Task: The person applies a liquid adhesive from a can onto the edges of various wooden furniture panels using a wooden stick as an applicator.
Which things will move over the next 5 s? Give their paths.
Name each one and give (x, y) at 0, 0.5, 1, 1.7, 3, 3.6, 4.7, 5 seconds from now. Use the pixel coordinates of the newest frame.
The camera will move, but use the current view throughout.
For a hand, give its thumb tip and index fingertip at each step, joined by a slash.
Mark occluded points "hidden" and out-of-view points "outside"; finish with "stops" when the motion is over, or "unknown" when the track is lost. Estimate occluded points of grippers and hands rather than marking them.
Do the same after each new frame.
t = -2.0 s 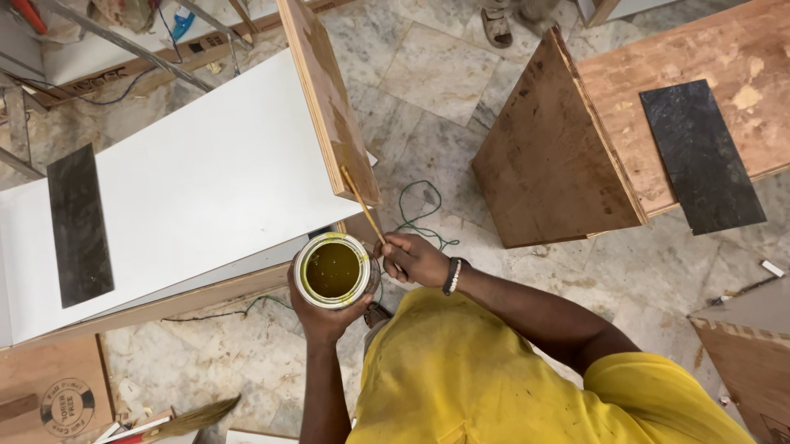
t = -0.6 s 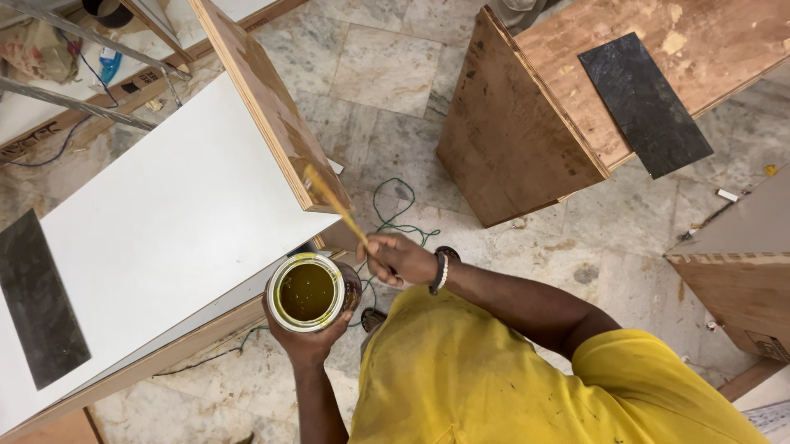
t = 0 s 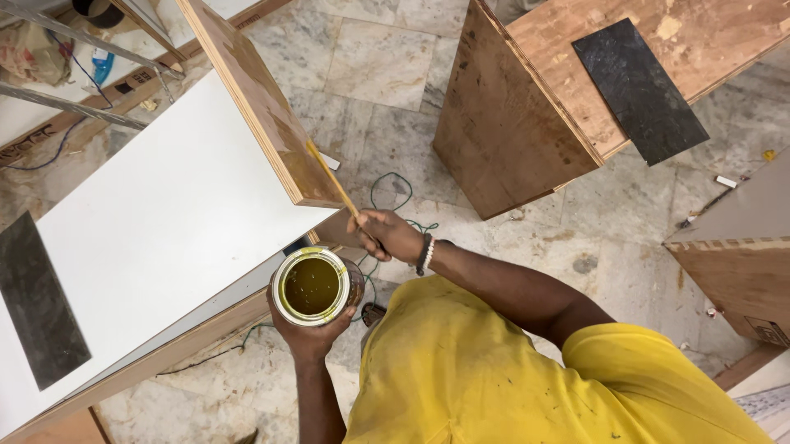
open metal can of adhesive: (315, 286) (312, 289) (300, 287) (317, 291) (277, 275) (278, 274) (346, 235) (367, 207)
wooden applicator stick: (342, 194) (357, 212) (336, 269) (391, 262) (308, 249) (341, 255) (320, 179) (342, 165)
left hand: (351, 307)/(287, 270) (349, 313)/(284, 271) (336, 315)/(275, 261) (341, 324)/(296, 262) (311, 313)/(261, 244) (314, 314)/(265, 239) (408, 216)/(346, 188) (413, 219)/(347, 195)
right hand: (359, 223)/(350, 239) (385, 232)/(365, 231) (395, 243)/(384, 239) (446, 261)/(432, 242) (363, 270)/(347, 256) (388, 257)/(375, 261) (351, 186)/(346, 185) (365, 172)/(363, 182)

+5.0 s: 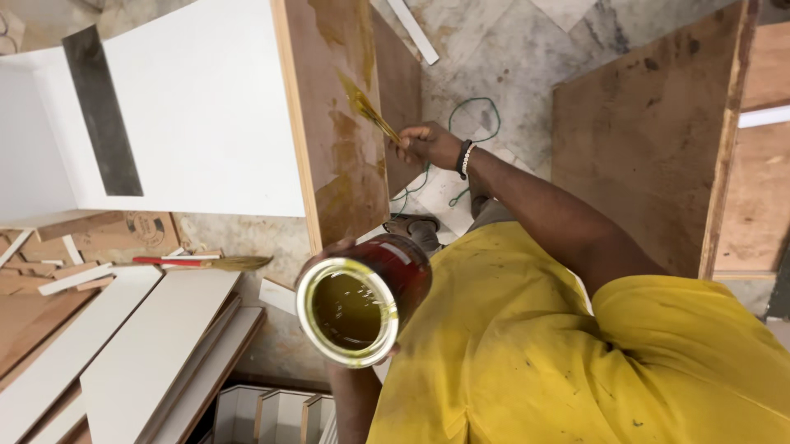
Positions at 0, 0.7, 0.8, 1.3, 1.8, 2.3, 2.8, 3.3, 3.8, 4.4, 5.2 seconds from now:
open metal can of adhesive: (360, 301) (380, 290) (381, 289) (392, 295) (388, 296) (385, 296) (395, 297) (389, 308) (449, 266) (498, 188) (525, 194)
wooden applicator stick: (379, 121) (380, 61) (375, 82) (391, 150) (398, 112) (368, 56) (384, 120) (430, 113) outside outside (488, 41)
left hand: (404, 348)/(346, 265) (420, 337)/(360, 251) (421, 340)/(361, 253) (416, 341)/(358, 249) (415, 345)/(359, 249) (420, 338)/(356, 249) (415, 349)/(371, 247) (420, 358)/(366, 262) (501, 305)/(402, 227) (572, 206)/(438, 168) (604, 191)/(463, 212)
right hand: (403, 142)/(397, 150) (407, 98)/(406, 91) (400, 108)/(400, 102) (412, 162)/(407, 156) (410, 139)/(415, 138) (384, 79)/(382, 78) (403, 150)/(397, 144) (442, 137)/(442, 127) outside outside (514, 3)/(508, 11)

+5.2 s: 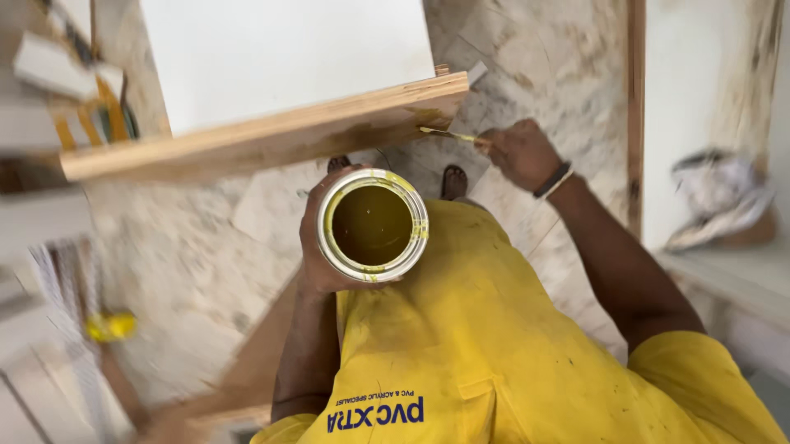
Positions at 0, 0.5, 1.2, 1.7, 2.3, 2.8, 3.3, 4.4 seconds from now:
open metal can of adhesive: (373, 224) (356, 241) (337, 247) (340, 244) (350, 240) (360, 239) (359, 238) (346, 239)
wooden applicator stick: (456, 136) (450, 107) (437, 65) (442, 84) (450, 51) (464, 21) (442, 67) (404, 100)
left hand: (394, 277)/(336, 176) (401, 278)/(316, 204) (377, 292)/(309, 210) (382, 286)/(309, 210) (389, 288)/(319, 205) (396, 284)/(329, 204) (397, 283)/(329, 203) (384, 283)/(319, 205)
right hand: (484, 149)/(478, 145) (489, 116)/(485, 113) (473, 83)/(470, 87) (476, 93)/(472, 97) (487, 60)/(483, 73) (486, 46)/(484, 62) (470, 77)/(468, 85) (405, 104)/(410, 141)

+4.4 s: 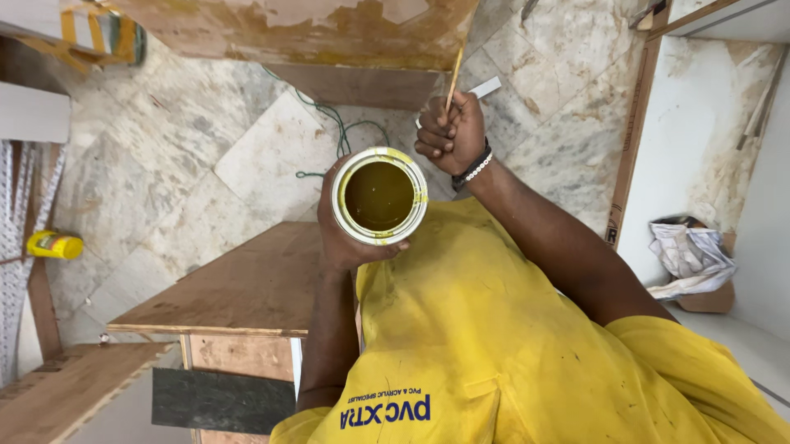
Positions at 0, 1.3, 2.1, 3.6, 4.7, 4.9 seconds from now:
open metal can of adhesive: (379, 196) (391, 199) (390, 192) (401, 194) stops
wooden applicator stick: (454, 81) (482, 23) (478, 59) (477, 92) (489, 101) (488, 97)
left hand: (406, 247)/(358, 157) (415, 250)/(371, 161) (417, 243)/(366, 153) (425, 244)/(381, 156) (420, 251)/(372, 160) (423, 248)/(378, 162)
right hand: (454, 86)/(448, 123) (529, 44)/(539, 65) (514, 74)/(529, 82) (510, 108)/(512, 102) (520, 109)/(524, 105) (515, 113)/(518, 111)

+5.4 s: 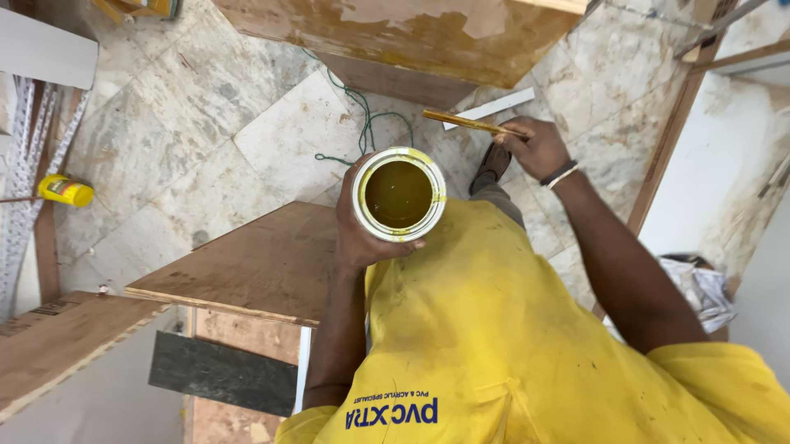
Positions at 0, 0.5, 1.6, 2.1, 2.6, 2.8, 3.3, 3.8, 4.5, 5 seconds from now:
open metal can of adhesive: (399, 195) (412, 192) (393, 132) (384, 120) (364, 120) (358, 123) (410, 84) (443, 95) (445, 127) (450, 138)
wooden applicator stick: (470, 123) (513, 136) (431, 169) (418, 157) (403, 186) (382, 196) (422, 138) (552, 101) (531, 73) (553, 76)
left hand: (423, 243)/(375, 155) (442, 231)/(380, 156) (391, 184)/(381, 75) (389, 170)/(372, 62) (336, 164)/(375, 53) (321, 165)/(382, 57) (370, 139)/(445, 26) (406, 158)/(481, 25) (393, 176)/(494, 74) (412, 195)/(487, 86)
right hand: (500, 135)/(502, 130) (550, 155)/(534, 145) (483, 181)/(468, 181) (471, 171)/(453, 192) (441, 205)/(430, 200) (429, 214)/(408, 213) (440, 172)/(436, 173) (539, 143)/(502, 124) (500, 90)/(497, 79) (522, 84)/(512, 63)

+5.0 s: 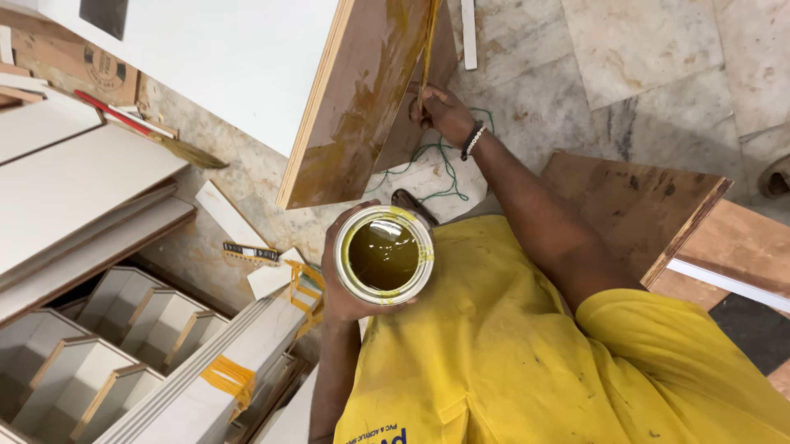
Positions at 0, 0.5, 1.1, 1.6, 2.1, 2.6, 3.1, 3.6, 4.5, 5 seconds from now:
open metal can of adhesive: (384, 254) (385, 248) (375, 252) (373, 252) (371, 248) (379, 263) (378, 264) (375, 264) (346, 293) (318, 309)
wooden applicator stick: (428, 52) (419, 104) (435, 59) (420, 91) (440, 70) (464, 45) (457, 92) (439, 115) (411, 172) (414, 176)
left hand: (412, 303)/(361, 208) (418, 287)/(358, 206) (411, 291)/(349, 216) (407, 292)/(348, 217) (403, 284)/(341, 213) (402, 306)/(361, 224) (389, 306)/(363, 220) (390, 306)/(357, 224) (371, 328)/(328, 260) (344, 344)/(300, 276)
right hand: (424, 88)/(407, 90) (422, 136)/(414, 137) (437, 74)/(423, 80) (419, 123)/(415, 114) (458, 37)/(448, 51) (464, 52)/(454, 50) (457, 94)/(455, 104) (444, 138)/(430, 125) (400, 211)/(394, 206) (395, 202)/(382, 207)

